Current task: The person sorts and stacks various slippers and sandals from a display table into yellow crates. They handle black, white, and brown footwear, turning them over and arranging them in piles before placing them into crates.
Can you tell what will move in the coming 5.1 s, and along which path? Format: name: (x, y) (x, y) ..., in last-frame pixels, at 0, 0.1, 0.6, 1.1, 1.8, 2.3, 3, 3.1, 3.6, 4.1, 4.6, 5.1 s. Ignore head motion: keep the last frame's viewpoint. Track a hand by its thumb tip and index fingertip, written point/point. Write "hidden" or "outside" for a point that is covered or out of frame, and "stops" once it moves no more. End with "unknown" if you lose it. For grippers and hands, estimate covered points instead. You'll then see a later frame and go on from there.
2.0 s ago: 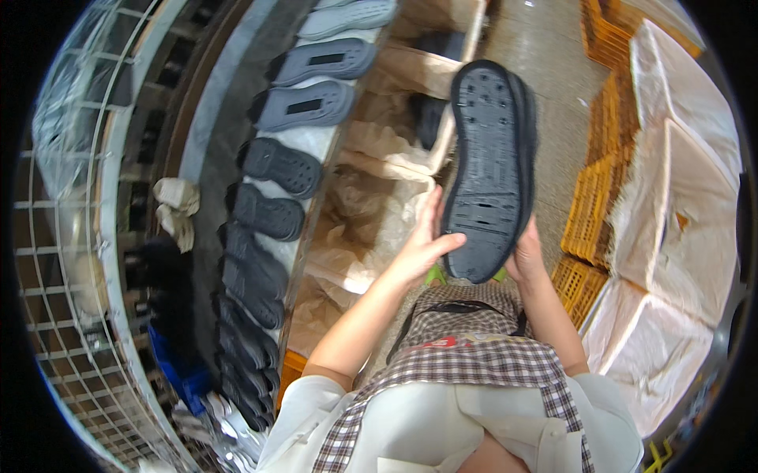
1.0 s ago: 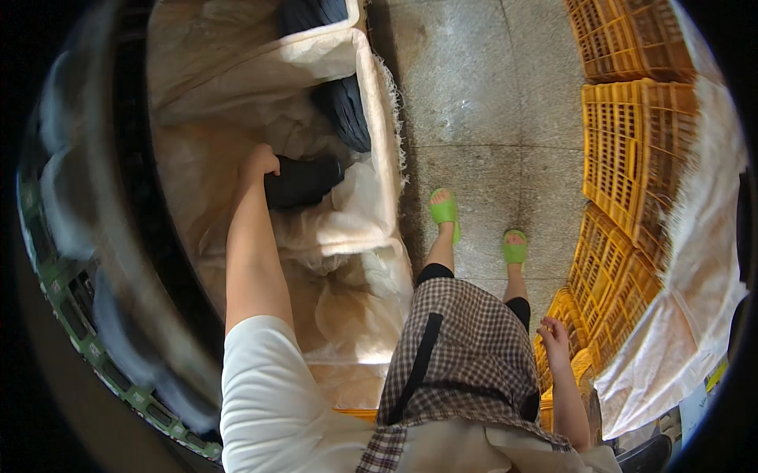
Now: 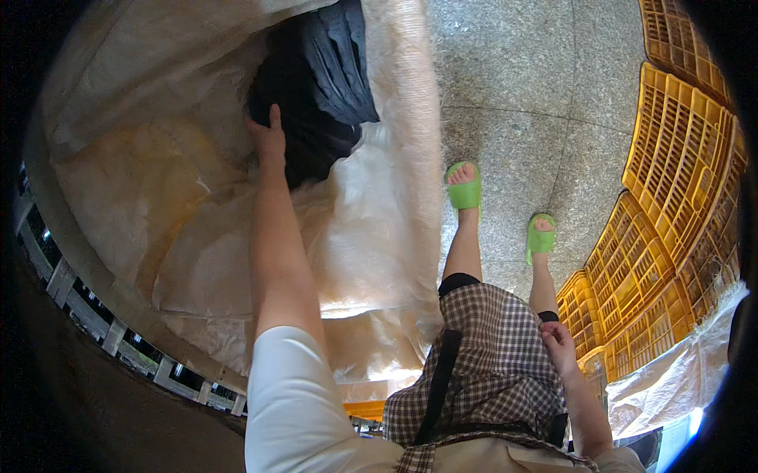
left hand: (274, 100)/(248, 113) (293, 94)/(257, 88) (319, 115)/(275, 110) (439, 437)/(421, 427) (347, 470)/(332, 469) (325, 462)/(306, 462) outside outside outside outside (204, 407)/(199, 398) (198, 380)/(199, 367)
right hand: (544, 334)/(544, 329) (545, 336)/(545, 332) (556, 328)/(556, 321) (585, 338)/(586, 329) (295, 469)/(273, 461) (283, 453)/(257, 445) (279, 448)/(256, 439) (283, 448)/(257, 439) (274, 445)/(252, 434) (286, 468)/(272, 464) (380, 470)/(373, 471) (393, 468)/(387, 466)

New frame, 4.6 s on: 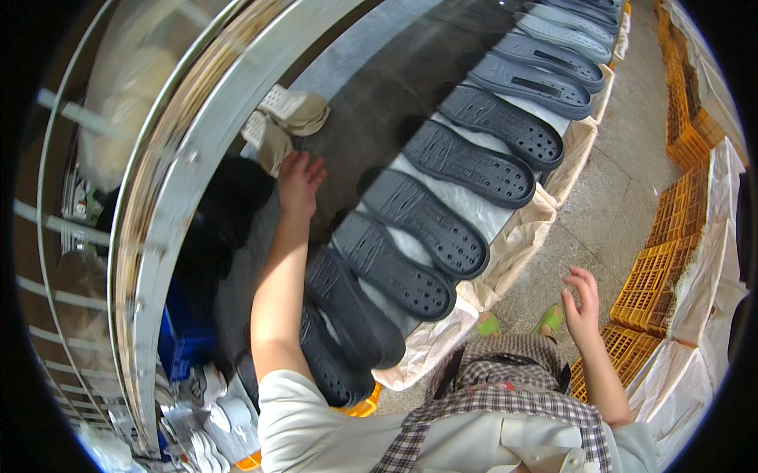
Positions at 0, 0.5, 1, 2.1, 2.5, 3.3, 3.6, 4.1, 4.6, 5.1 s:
stack of black shoe soles: (243, 183) (243, 183) (243, 183) (268, 229) (383, 281) (644, 245) (623, 258) (573, 287) (549, 291) (516, 330)
pair of black shoe soles: (411, 245) (411, 245) (411, 245) (411, 245) (411, 245) (411, 245) (411, 245) (411, 245) (415, 226) (441, 215)
left hand: (303, 156)/(299, 151) (304, 151)/(304, 153) (253, 201)/(258, 209) (279, 273)/(285, 263) (393, 363)/(379, 339) (618, 302)/(605, 275) (604, 294)/(590, 274) (567, 301)/(551, 298) (546, 310)/(535, 306) (517, 346)/(511, 339)
right hand: (565, 293)/(568, 282) (571, 296)/(573, 285) (501, 300)/(499, 277) (519, 312)/(517, 299) (537, 333)/(536, 321) (648, 241)/(619, 230) (689, 239)/(678, 225) (491, 281)/(453, 259) (487, 266)/(465, 261) (514, 260)/(494, 255)

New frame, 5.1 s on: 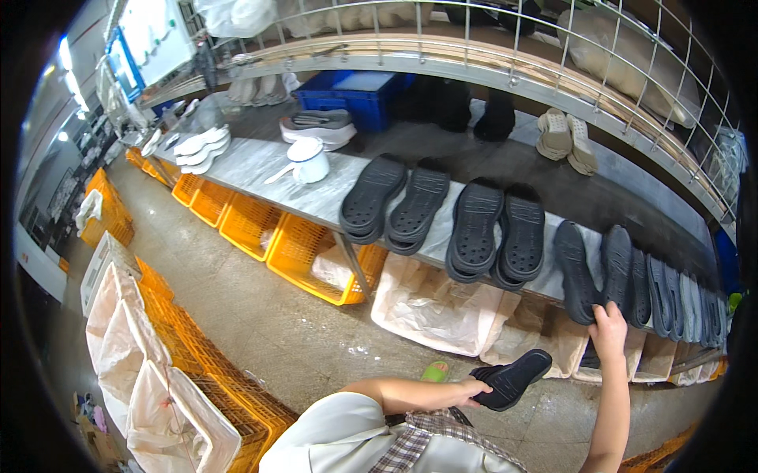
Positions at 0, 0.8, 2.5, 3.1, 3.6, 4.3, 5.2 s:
stack of black shoe soles: (510, 380) (316, 335) (297, 305) (489, 386) (564, 437) (582, 421) (517, 446)
pair of black shoe soles: (596, 271) (301, 198) (279, 181) hidden hidden hidden hidden
left hand: (493, 390)/(487, 386) (310, 355)/(314, 359) (273, 321)/(269, 314) (424, 380)/(436, 378) (566, 431)/(565, 434) (579, 418)/(576, 433) (545, 404)/(543, 423)
right hand: (595, 325)/(597, 310) (301, 247)/(284, 232) (326, 348)/(336, 344) (477, 419)/(491, 406) outside/(549, 462) (552, 465)/(560, 465) outside/(537, 467)

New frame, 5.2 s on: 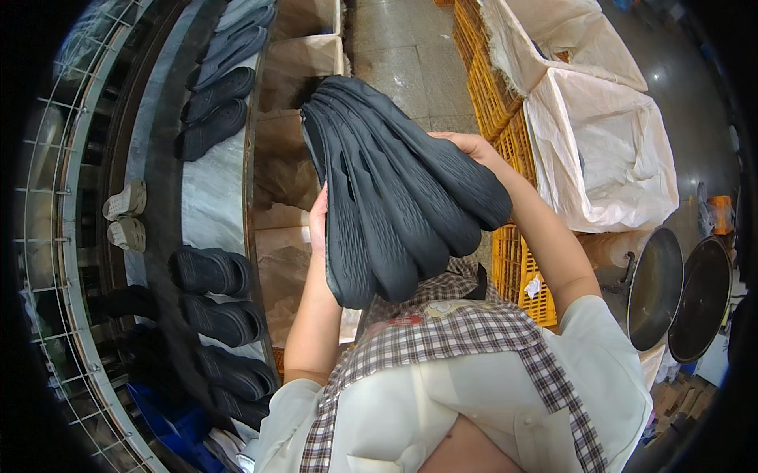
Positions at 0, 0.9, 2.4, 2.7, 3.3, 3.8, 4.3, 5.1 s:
stack of black shoe soles: (393, 192) (397, 201) (561, 241) (665, 268) (634, 277) (642, 279) (688, 276) (602, 123)
left hand: (333, 183)/(356, 171) (345, 189)/(381, 182) (565, 213)/(584, 166) (675, 250)/(698, 231) (649, 268)/(666, 276) (653, 272)/(666, 289) (690, 251)/(699, 281) (572, 134)/(545, 104)
right hand: (440, 153)/(417, 144) (458, 175)/(427, 155) (592, 358)/(591, 353) (540, 366)/(537, 364) (520, 371)/(518, 368) (515, 364)/(513, 362) (542, 348)/(539, 348) (555, 320)/(552, 321)

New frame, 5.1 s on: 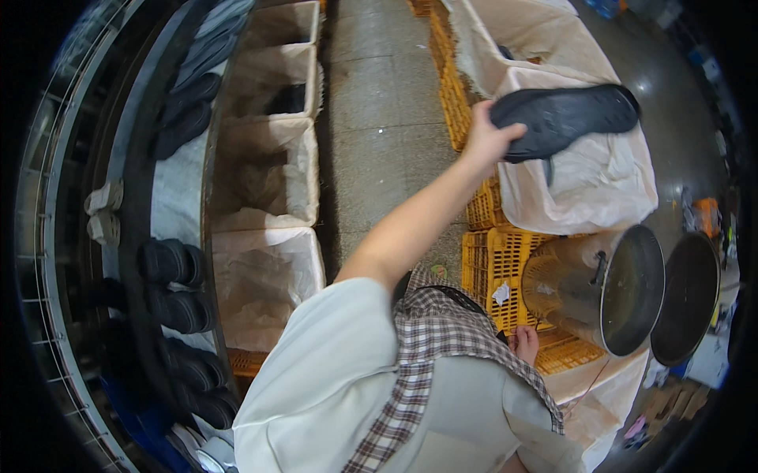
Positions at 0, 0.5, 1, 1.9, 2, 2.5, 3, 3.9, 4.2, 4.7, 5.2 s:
stack of black shoe soles: (560, 118) (269, 175) (293, 170) (294, 178) stops
stack of black shoe soles: (104, 294) (104, 294) (104, 294) (104, 294) (104, 294) (104, 294) (109, 297) (106, 300) (109, 278) (169, 190) (305, 150)
left hand: (522, 128)/(495, 101) (259, 193)/(242, 198) (299, 186)/(282, 176) (302, 192)/(293, 186) (306, 183)/(297, 177) (220, 262)/(210, 234) (116, 319)/(125, 314) (114, 322)/(116, 318) (118, 319)/(123, 317) (150, 263)/(147, 252) (280, 224)/(283, 204)
right hand: (521, 328)/(517, 328) (467, 295)/(467, 297) (473, 327)/(474, 329) (456, 305)/(454, 307) (455, 293)/(454, 295) (419, 238)/(420, 241) (411, 246)/(416, 248) (406, 243)/(411, 242) (390, 234)/(394, 230) (417, 239)/(421, 234) (355, 150)/(321, 154)

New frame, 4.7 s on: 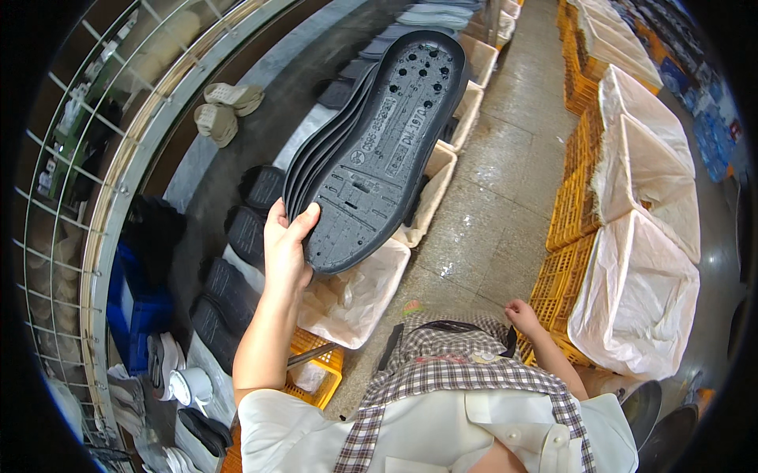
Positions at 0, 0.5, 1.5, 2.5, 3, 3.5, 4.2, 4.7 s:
stack of black shoe soles: (377, 151) (501, 204) (456, 221) (472, 227) (472, 240) (422, 256) (412, 264) (417, 258)
single black shoe sole: (265, 189) (265, 189) (265, 189) (265, 189) (265, 189) (265, 189) (296, 143) (283, 205)
left hand: (316, 205)/(308, 189) (464, 253)/(455, 231) (426, 204)/(445, 195) (463, 212)/(441, 192) (463, 289)/(452, 260) (428, 291)/(423, 275) (421, 290)/(420, 287) (421, 290)/(419, 283)
right hand: (505, 311)/(508, 309) (537, 227)/(505, 210) (537, 220)/(484, 204) (516, 239)/(479, 231) (513, 233)/(479, 231) (476, 165)/(477, 150) (349, 145)/(343, 130) (309, 217)/(322, 178)

